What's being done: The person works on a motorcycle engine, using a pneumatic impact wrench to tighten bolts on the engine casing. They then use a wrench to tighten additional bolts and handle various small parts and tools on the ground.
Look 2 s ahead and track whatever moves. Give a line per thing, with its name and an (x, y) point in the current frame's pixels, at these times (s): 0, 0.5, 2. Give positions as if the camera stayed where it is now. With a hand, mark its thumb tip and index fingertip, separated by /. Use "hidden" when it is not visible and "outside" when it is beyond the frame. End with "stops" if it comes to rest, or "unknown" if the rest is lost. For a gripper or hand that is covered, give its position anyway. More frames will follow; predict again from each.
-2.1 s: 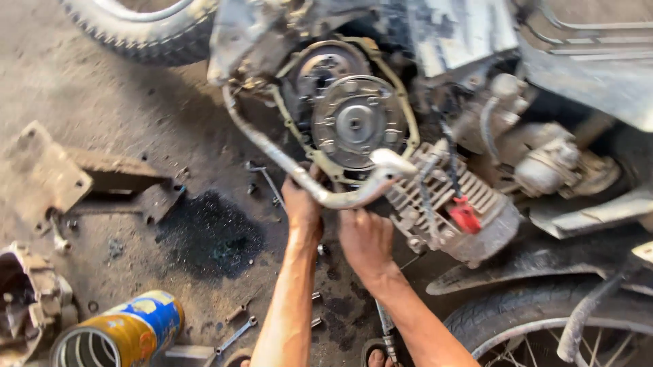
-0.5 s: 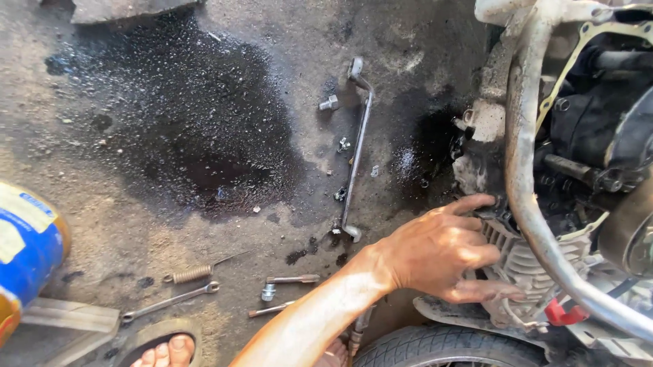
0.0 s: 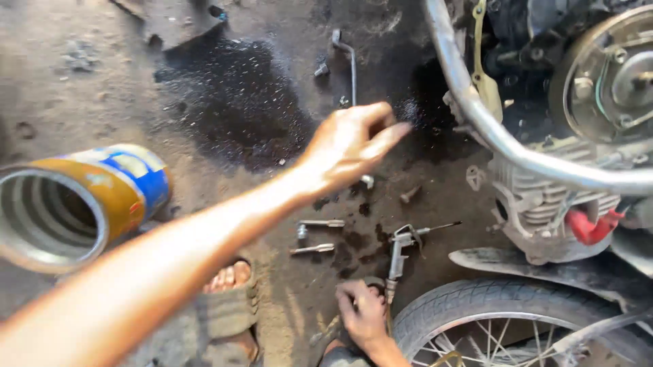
short silver bolt: (302, 233) (302, 233) (439, 122)
left hand: (401, 130)/(372, 144) (253, 273)/(253, 259) (444, 121)/(440, 112)
right hand: (342, 292)/(340, 288) (315, 244)/(317, 224) unknown

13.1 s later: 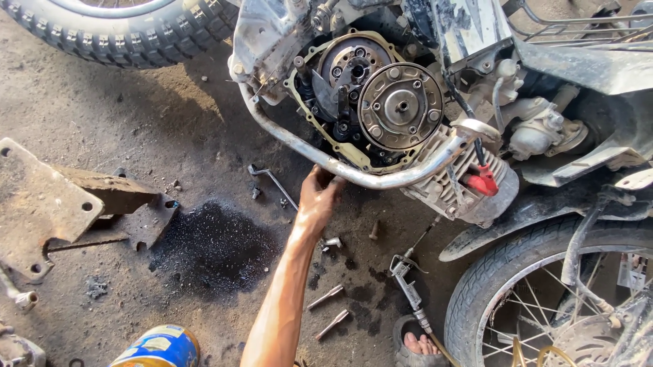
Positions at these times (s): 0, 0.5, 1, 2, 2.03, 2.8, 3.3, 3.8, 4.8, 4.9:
long offset ring wrench: (289, 199) (289, 199) (289, 199) (281, 266) (280, 268) (302, 233) (284, 199) (274, 175) (350, 232) (356, 233)
left hand: (343, 174)/(343, 172) (350, 175)/(349, 180) (346, 178)/(348, 173) (275, 262)/(281, 259) (274, 264)/(280, 260) (285, 269)/(280, 241) (287, 187)/(279, 189) (256, 156)/(253, 161) (372, 249)/(367, 242) (376, 254)/(372, 248)

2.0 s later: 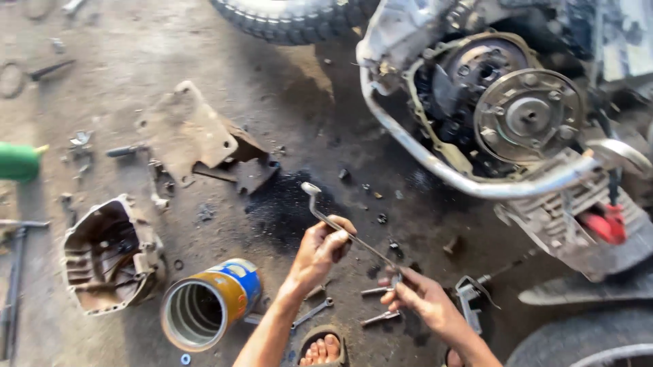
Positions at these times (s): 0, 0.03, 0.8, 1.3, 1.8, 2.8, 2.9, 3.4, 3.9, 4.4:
long offset ring wrench: (353, 238) (352, 239) (384, 213) (377, 177) (374, 154) (431, 226) (436, 229) (379, 179) (368, 132) (365, 129)
left hand: (348, 234)/(353, 233) (347, 236)/(352, 235) (359, 239)/(360, 215) (385, 165)/(376, 166) (364, 132)/(359, 136) (449, 247)/(446, 240) (452, 254)/(449, 248) (383, 171)/(381, 175) (371, 109)/(372, 116) (340, 104)/(353, 110)
right hand: (397, 285)/(385, 275) (395, 288)/(384, 278) (430, 205)/(418, 187) (419, 194)/(414, 180) (416, 193)/(420, 181) (422, 195)/(411, 174) (421, 194)/(410, 175) (415, 194)/(415, 179) (423, 188)/(421, 178) (421, 181)/(418, 170)

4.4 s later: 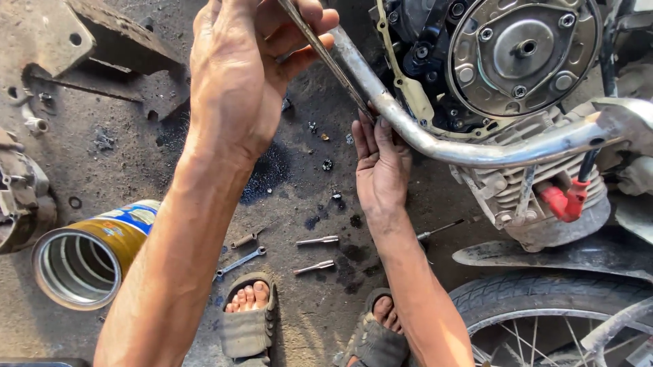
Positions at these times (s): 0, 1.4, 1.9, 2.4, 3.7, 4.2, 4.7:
long offset ring wrench: (311, 39) (339, 139) (342, 129) (356, 167) (309, 293) (318, 286) hidden
left hand: outside (330, 121)/(347, 109) (331, 123)/(350, 109) (330, 142)/(321, 98) (310, 268)/(310, 272) (319, 273)/(317, 274) (342, 304)/(333, 276)
right hand: (383, 125)/(382, 110) (386, 133)/(385, 111) (388, 131)/(384, 111) (390, 141)/(386, 123) (377, 172)/(406, 182) (409, 161)/(418, 124) (367, 247)/(371, 246)

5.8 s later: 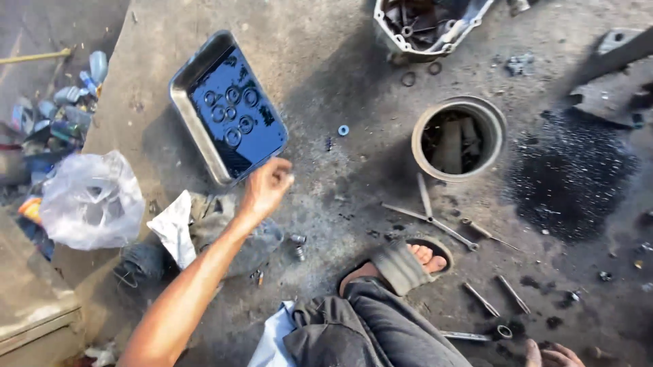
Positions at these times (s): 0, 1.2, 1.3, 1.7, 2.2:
cigarette butt: (260, 278) (259, 277) (260, 277) (257, 276) (306, 223)
left hand: (293, 179)/(294, 171) (264, 285)/(260, 280) (264, 285)/(260, 281) (259, 283)/(259, 281) (316, 244)/(320, 238)
right hand: (529, 339)/(542, 346) (485, 329)/(507, 320) (484, 330)/(507, 321) (484, 328)/(506, 320) (486, 322)/(511, 314)

